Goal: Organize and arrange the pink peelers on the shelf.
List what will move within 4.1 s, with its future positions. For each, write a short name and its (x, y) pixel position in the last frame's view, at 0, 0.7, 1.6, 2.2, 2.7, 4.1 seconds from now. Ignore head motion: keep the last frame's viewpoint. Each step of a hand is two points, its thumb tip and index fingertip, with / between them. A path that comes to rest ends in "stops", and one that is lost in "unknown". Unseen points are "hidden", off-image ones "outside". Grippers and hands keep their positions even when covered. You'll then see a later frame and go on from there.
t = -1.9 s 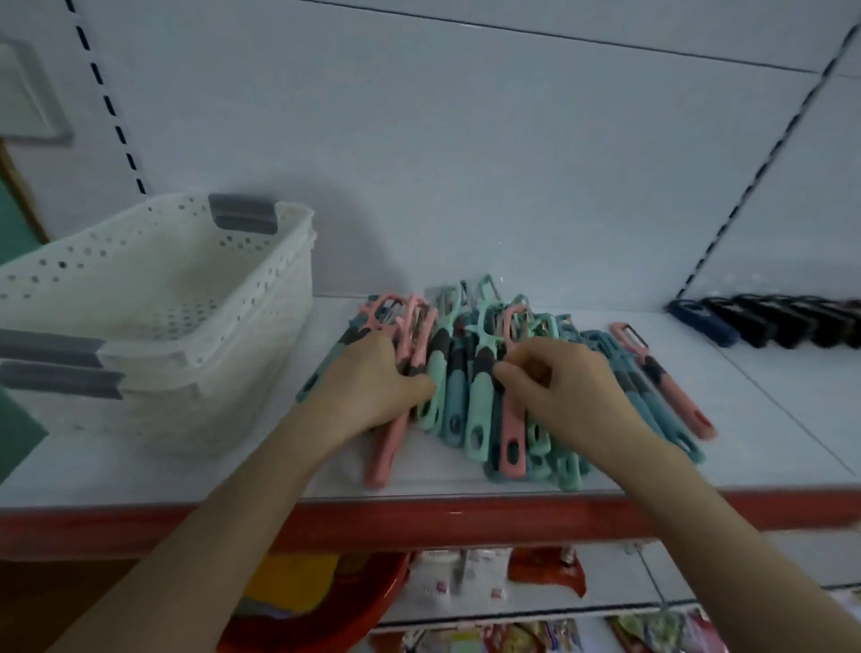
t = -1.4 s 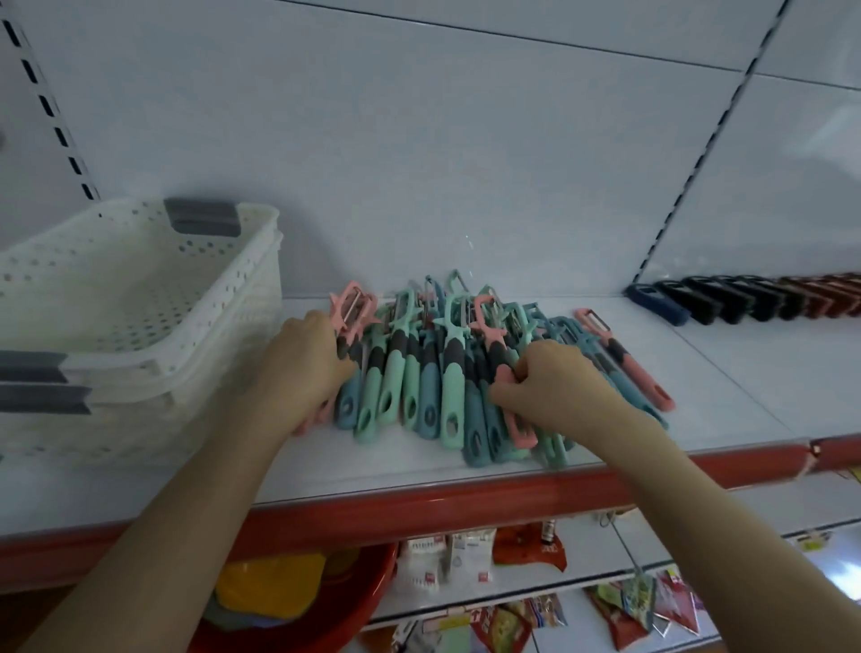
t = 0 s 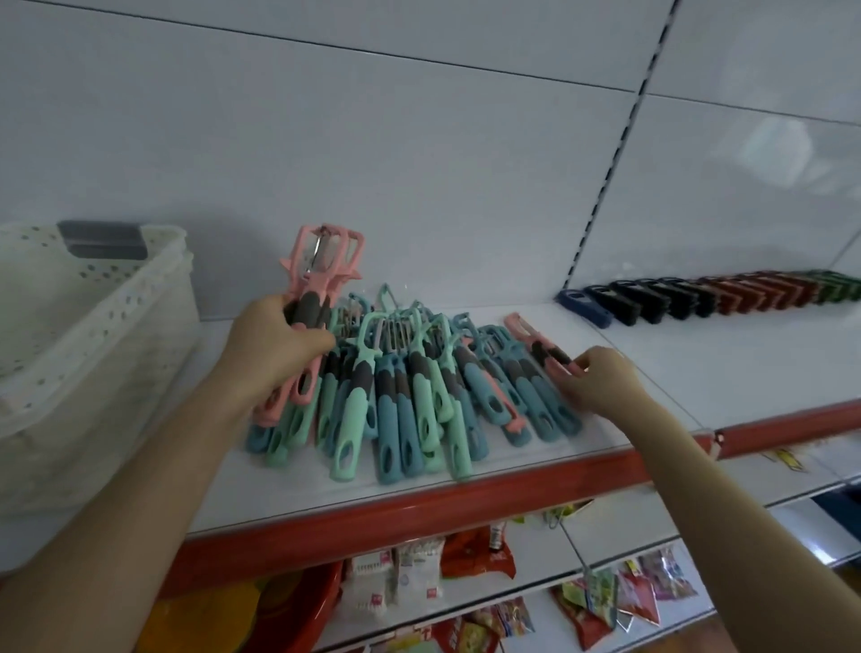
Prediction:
bunch of pink peelers: (309, 316) (262, 348) (305, 352) (299, 347) (249, 333) (234, 350)
second bunch of pink peelers: (543, 353) (479, 358) (481, 320) (493, 326) (431, 313) (345, 351)
left hand: (331, 338)/(326, 332) (289, 365)/(276, 356) (314, 385)/(294, 364) (304, 383)/(290, 380) (279, 349)/(271, 348) (269, 363)/(261, 354)
right hand: (549, 361)/(581, 390) (470, 384)/(498, 394) (468, 357)/(470, 363) (478, 367)/(483, 364) (401, 355)/(404, 359) (370, 397)/(383, 387)

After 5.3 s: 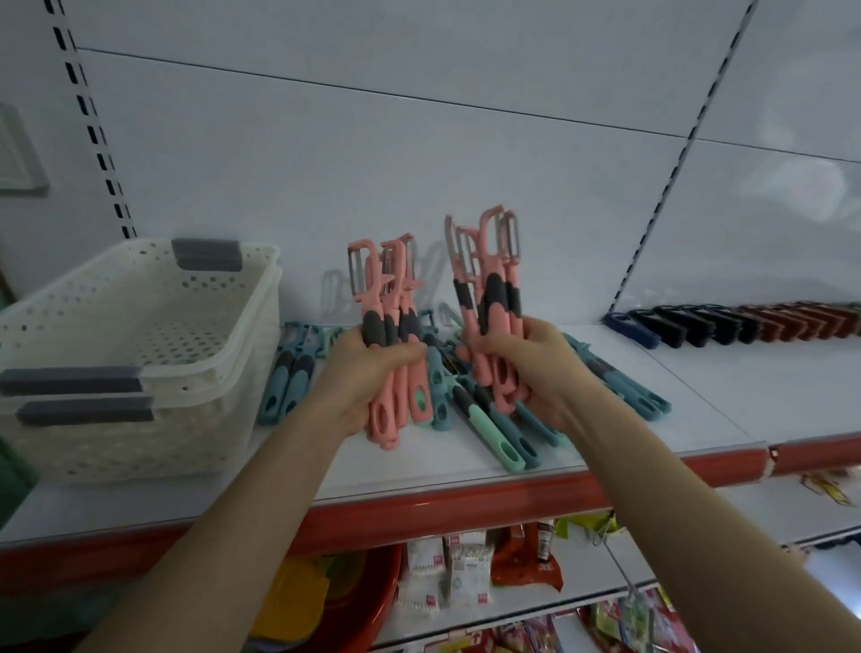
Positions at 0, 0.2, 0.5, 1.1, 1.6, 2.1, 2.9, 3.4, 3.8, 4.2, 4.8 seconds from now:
bunch of pink peelers: (390, 337) (448, 335) (513, 329) outside outside outside outside outside outside outside outside
second bunch of pink peelers: (490, 307) (492, 333) (554, 330) hidden hidden hidden hidden hidden hidden hidden hidden
left hand: (423, 348)/(419, 333) (460, 339)/(450, 326) (532, 332)/(522, 318) outside outside outside outside outside outside outside outside
right hand: (474, 348)/(471, 337) (478, 373)/(478, 369) (519, 364)/(528, 358) outside outside outside outside outside outside outside outside

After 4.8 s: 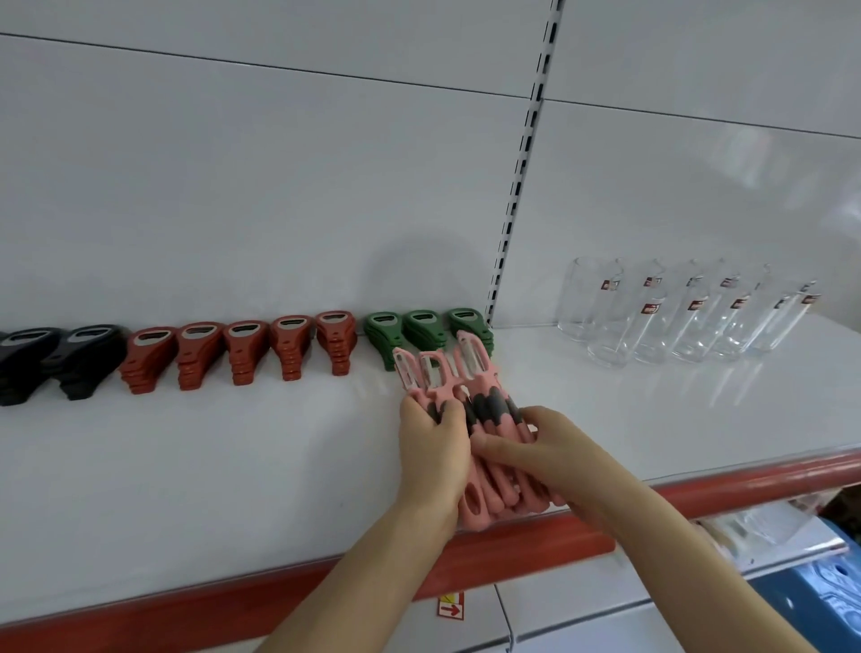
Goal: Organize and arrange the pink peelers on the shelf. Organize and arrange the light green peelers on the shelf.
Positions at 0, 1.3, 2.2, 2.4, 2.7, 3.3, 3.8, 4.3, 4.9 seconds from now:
left hand: (450, 398)/(448, 393) (517, 517)/(479, 405) (479, 458)/(445, 415) (347, 446)/(319, 437) outside unknown
right hand: (461, 436)/(482, 444) (540, 458)/(526, 424) (514, 425)/(504, 398) (421, 377)/(417, 347) (18, 425)/(47, 379) unknown

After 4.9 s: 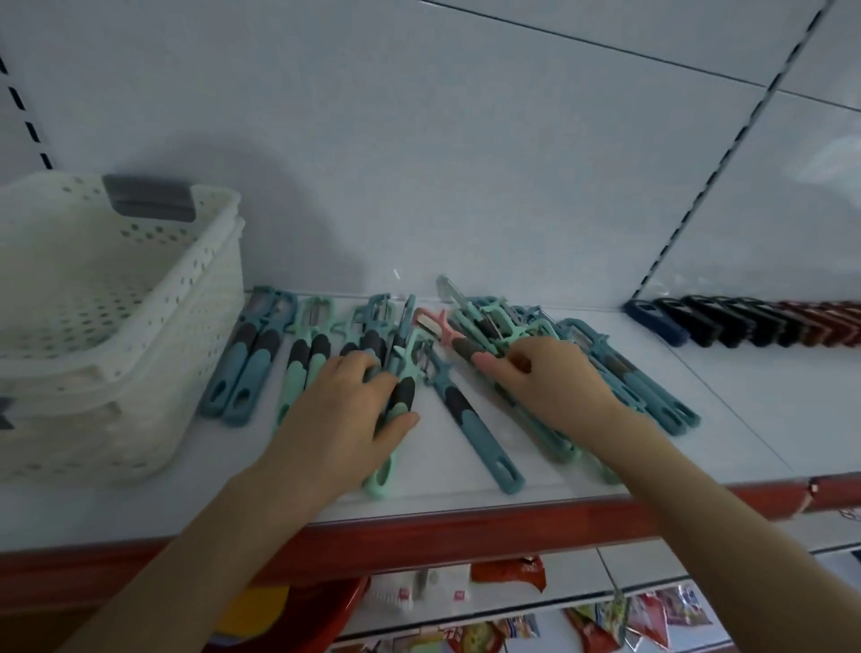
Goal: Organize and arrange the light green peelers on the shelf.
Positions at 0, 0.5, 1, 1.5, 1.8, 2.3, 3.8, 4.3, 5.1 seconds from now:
single pink peeler: (468, 350) (525, 343) (520, 348) (535, 356) (535, 358) (495, 359) (656, 334) (649, 329) (700, 299)
bunch of blue peelers: (383, 337) (383, 337) (383, 337) (403, 347) (399, 339) (382, 327) (530, 333) (562, 338) (591, 332)
left hand: (420, 412)/(381, 404) (387, 373)/(361, 381) (351, 356)/(339, 361) (419, 375)/(386, 373) (402, 356)/(377, 369) (389, 363)/(391, 372) (579, 359)/(580, 360) (620, 368)/(609, 360) (687, 333)/(638, 321)
right hand: (480, 348)/(523, 382) (528, 348)/(536, 384) (518, 369)/(527, 392) (511, 404)/(535, 395) (499, 414)/(535, 393) (472, 431)/(512, 408) (633, 392)/(653, 369) (634, 385)/(649, 366) (668, 355)/(685, 360)

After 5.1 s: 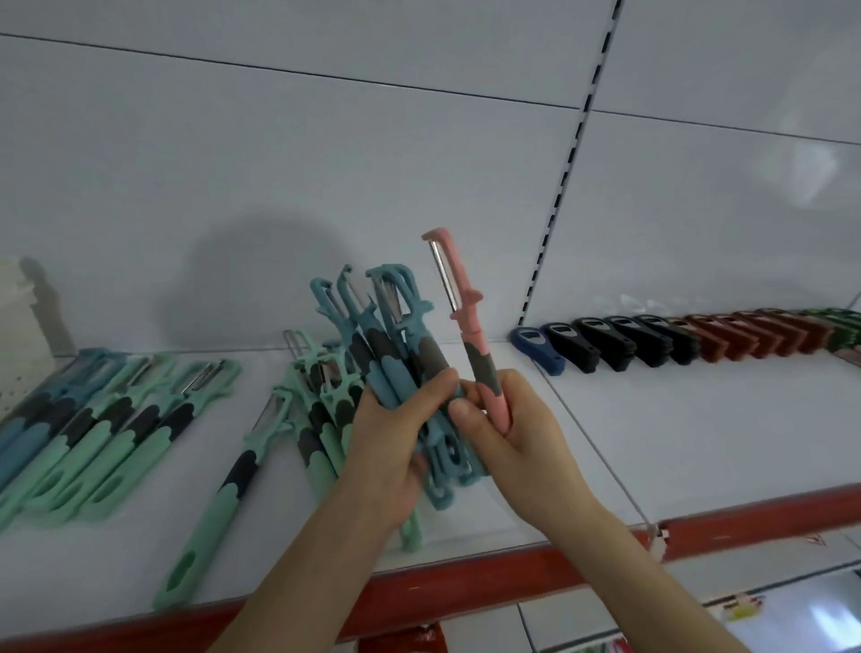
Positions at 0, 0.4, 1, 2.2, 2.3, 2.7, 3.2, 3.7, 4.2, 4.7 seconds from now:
single pink peeler: (472, 337) (710, 339) outside outside outside hidden hidden hidden hidden hidden
bunch of blue peelers: (397, 377) (556, 373) outside outside outside outside outside outside outside outside
left hand: (457, 376)/(447, 361) (608, 397)/(581, 375) outside outside outside outside outside outside outside outside
right hand: (448, 401)/(461, 406) (665, 395)/(667, 405) outside outside outside outside outside outside outside outside

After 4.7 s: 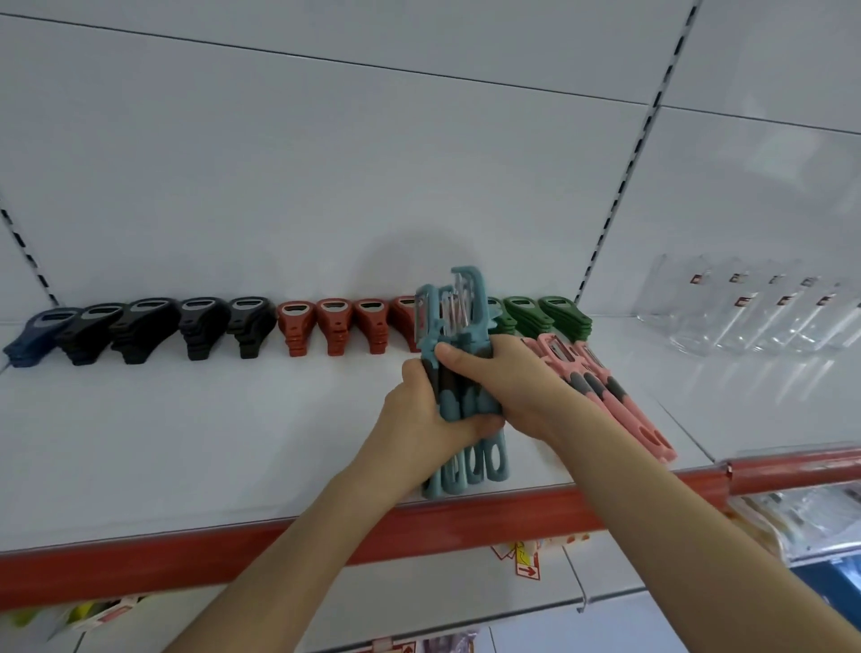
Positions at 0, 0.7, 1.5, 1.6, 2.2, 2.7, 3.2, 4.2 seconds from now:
bunch of blue peelers: (457, 381) (452, 411) (454, 412) (457, 412) (461, 411) (458, 412) (454, 415) (458, 405)
left hand: (500, 414)/(444, 369) (434, 390)/(425, 399) (486, 492)/(464, 388) (484, 505)/(465, 392) (460, 480)/(465, 414) (458, 461)/(464, 410) (453, 472)/(455, 415) (464, 454)/(461, 403)
right hand: (431, 346)/(432, 352) (466, 387)/(476, 405) (476, 394)/(481, 378) (478, 398)/(474, 387) (477, 405)/(469, 383) (465, 398)/(467, 375) (456, 401)/(435, 387) (515, 398)/(504, 371)

